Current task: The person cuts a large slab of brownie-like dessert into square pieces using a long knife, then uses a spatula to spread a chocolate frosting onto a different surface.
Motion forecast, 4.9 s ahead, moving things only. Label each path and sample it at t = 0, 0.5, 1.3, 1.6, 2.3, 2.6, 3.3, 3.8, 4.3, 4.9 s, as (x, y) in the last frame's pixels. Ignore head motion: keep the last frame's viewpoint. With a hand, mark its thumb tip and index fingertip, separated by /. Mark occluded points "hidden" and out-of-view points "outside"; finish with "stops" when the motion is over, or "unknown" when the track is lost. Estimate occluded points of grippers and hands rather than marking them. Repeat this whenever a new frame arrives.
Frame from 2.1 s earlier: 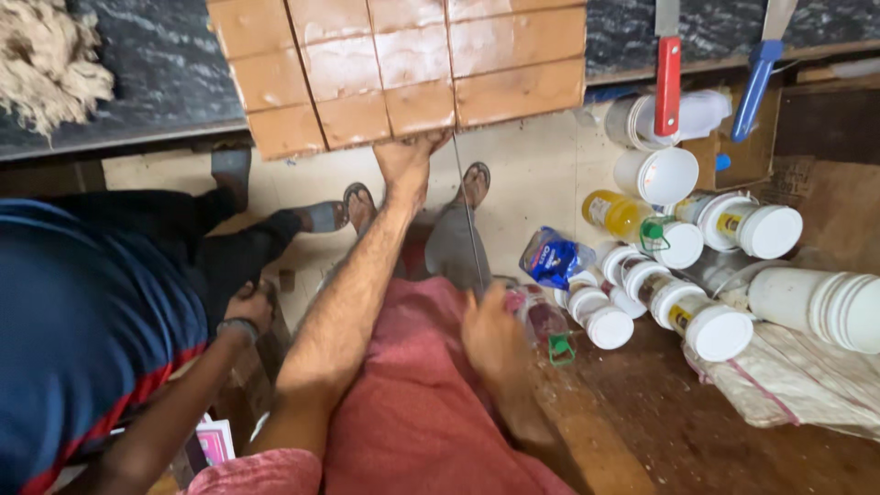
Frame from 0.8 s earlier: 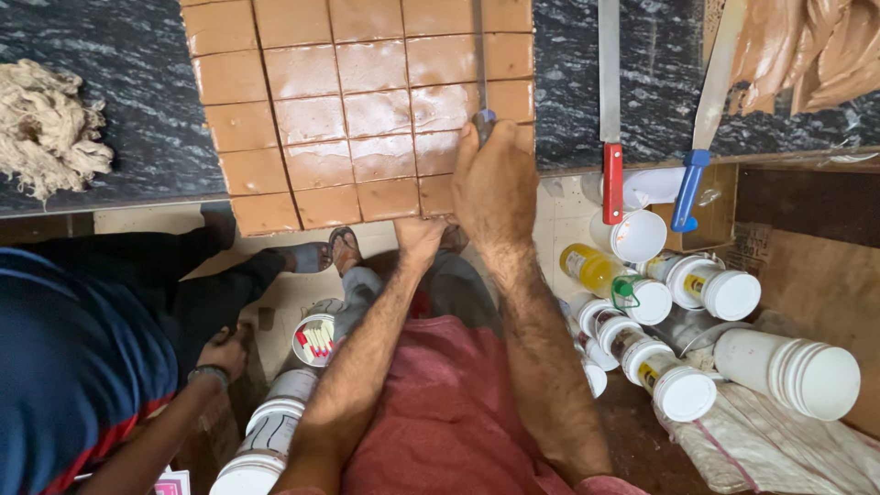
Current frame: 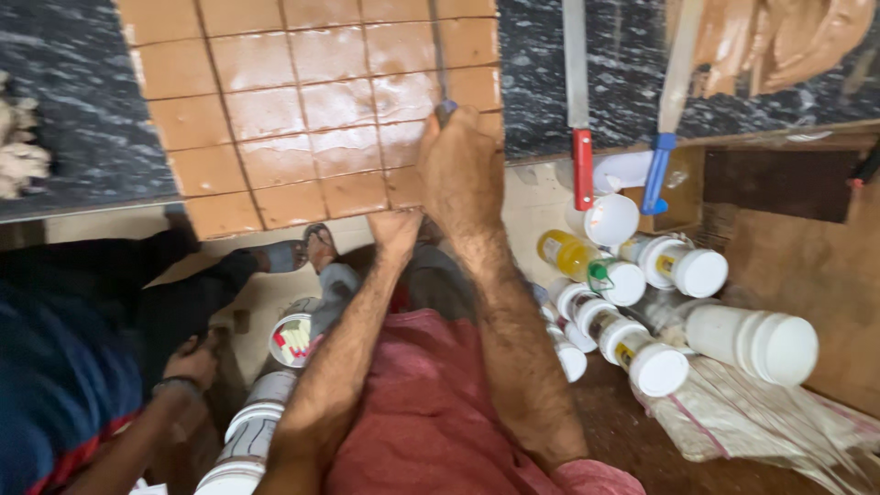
chocolate-frosted cake slab: (316, 77) (306, 91) (311, 139) (310, 139) (317, 135) (316, 135) (327, 91) (276, 106) (261, 59) (261, 59)
long knife with brown wooden handle: (439, 58) (432, 119) (432, 182) (438, 211) (439, 239) (463, 331) (622, 230) (569, 32) outside outside
wad of beige cotton threads: (16, 144) (16, 144) (16, 144) (16, 144) (16, 144) (16, 144) (16, 144) (16, 144) (16, 144) (94, 246)
left hand: (426, 204)/(410, 188) (419, 196)/(398, 180) (419, 195)/(394, 178) (412, 189)/(395, 176) (415, 184)/(398, 166) (415, 190)/(400, 172) (439, 208)/(412, 172) (325, 252)/(323, 204) (97, 222)/(56, 217) (58, 253)/(73, 250)
right hand: (428, 118)/(451, 129) (424, 191)/(456, 192) (425, 238)/(450, 240) (432, 268)/(455, 270) (434, 273)/(453, 272) (473, 406)/(493, 399) (578, 327)/(583, 329) (602, 143)/(618, 141) (556, 5)/outside (478, 287)/(476, 258)

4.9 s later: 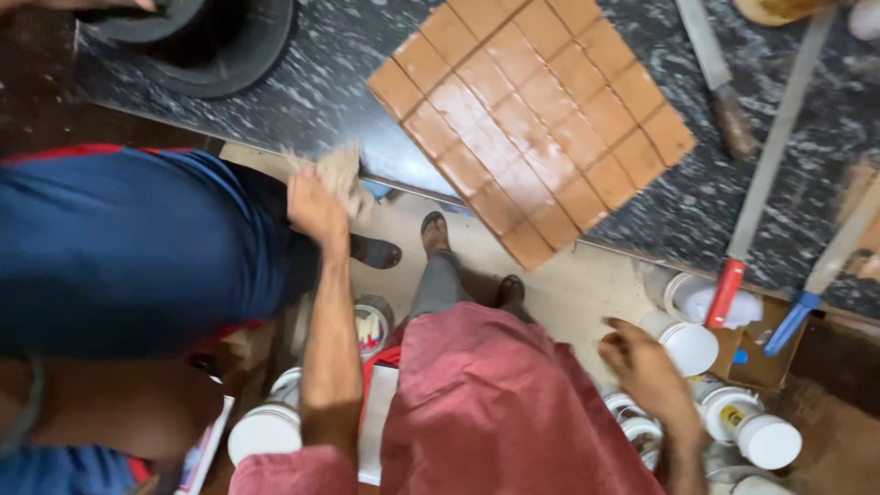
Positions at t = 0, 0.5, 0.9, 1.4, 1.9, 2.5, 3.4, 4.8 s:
chocolate-frosted cake slab: (531, 117) (531, 117) (531, 117) (531, 117) (531, 117) (531, 117) (535, 112) (491, 85)
wad of beige cotton threads: (334, 179) (547, 356) (596, 336) (630, 346) (634, 386) (640, 337) (733, 354) outside
left hand: (315, 173)/(320, 175) (560, 372)/(542, 329) (588, 313)/(570, 307) (626, 353)/(648, 365) (638, 466)/(624, 426) (673, 366)/(668, 341) (425, 216)/(474, 210) (518, 284)/(524, 280)
right hand: (605, 346)/(609, 322) (524, 326)/(514, 317) (602, 325)/(603, 315) (629, 335)/(622, 323) (627, 356)/(617, 353) (651, 337)/(632, 327) (748, 349)/(763, 340) (754, 307)/(827, 305)

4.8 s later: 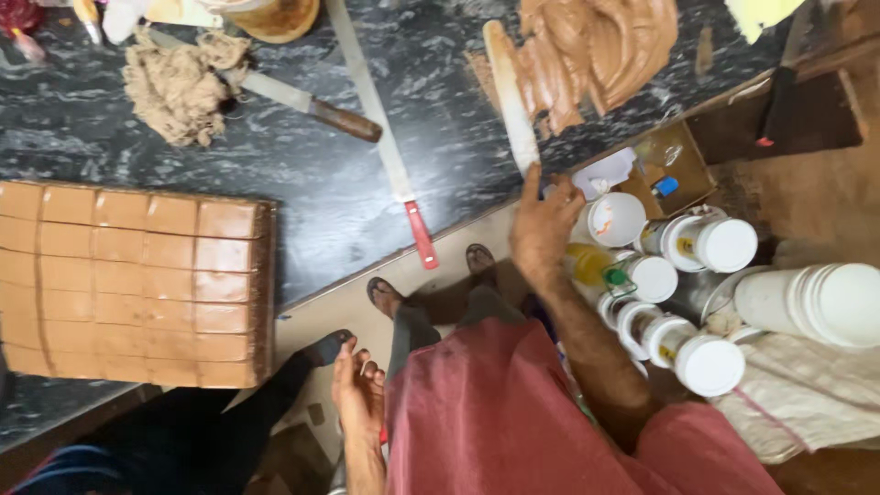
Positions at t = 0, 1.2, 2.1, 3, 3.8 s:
long knife with brown wooden handle: (275, 91) (275, 91) (275, 91) (275, 91) (210, 89)
blue-handled spatula: (520, 131) (519, 114) (565, 92) (575, 99) (575, 99)
long knife with red handle: (378, 127) (340, 164) (348, 147) (392, 142) (392, 142)
left hand: (342, 351)/(354, 336) (404, 259)/(377, 235) (414, 253)/(376, 224) (329, 368)/(322, 354) (292, 408)/(291, 394)
right hand: (509, 206)/(539, 164) (539, 158)/(521, 123) (589, 145)/(577, 109) (386, 138)/(384, 94) (299, 107)/(264, 68)

